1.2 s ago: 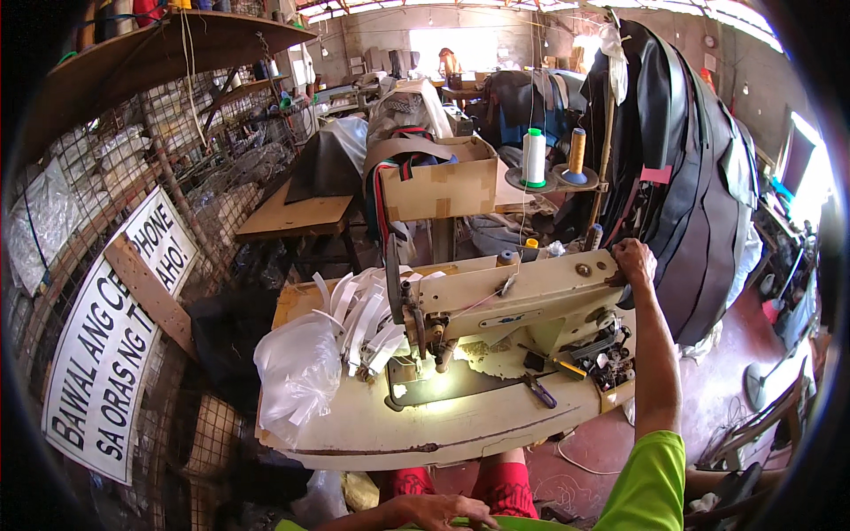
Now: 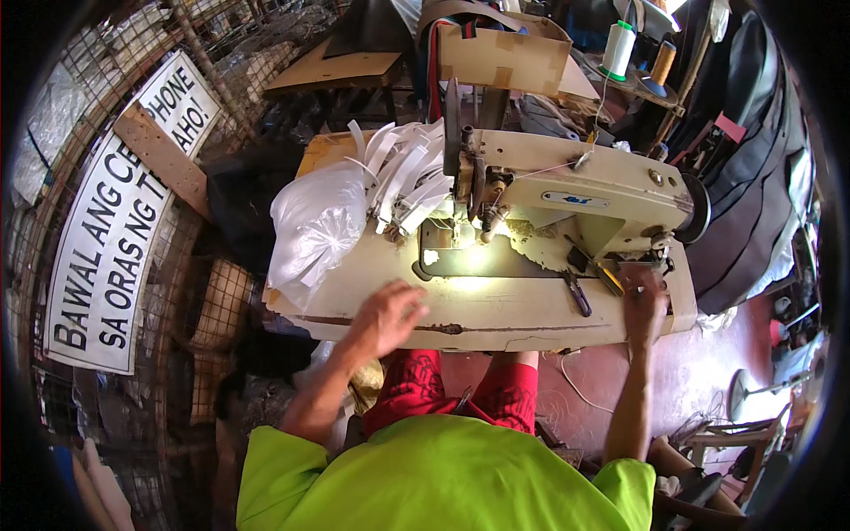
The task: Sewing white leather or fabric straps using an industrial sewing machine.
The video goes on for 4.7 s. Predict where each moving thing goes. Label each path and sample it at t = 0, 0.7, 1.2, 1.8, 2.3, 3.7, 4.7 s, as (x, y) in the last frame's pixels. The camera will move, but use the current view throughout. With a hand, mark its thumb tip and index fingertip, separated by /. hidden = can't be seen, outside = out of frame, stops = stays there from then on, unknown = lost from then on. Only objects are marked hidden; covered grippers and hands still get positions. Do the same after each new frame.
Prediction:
dark thread snips: (578, 295) (586, 288) (520, 290) (516, 287) (515, 288) (466, 288) (440, 257)
white strap with metal end: hidden hidden hidden hidden (413, 195) (418, 161) (429, 223)
left hand: (425, 308)/(423, 294) (423, 236)/(417, 225) (403, 225)/(410, 208) (422, 212)/(416, 189) (419, 196)/(414, 183) (412, 186)/(410, 184) (411, 233)/(434, 209)
right hand: (633, 282)/(634, 270) (584, 297)/(587, 282) (529, 302)/(530, 291) (518, 294)/(523, 282) (515, 294)/(522, 281) (464, 294)/(471, 278) (439, 268)/(450, 258)

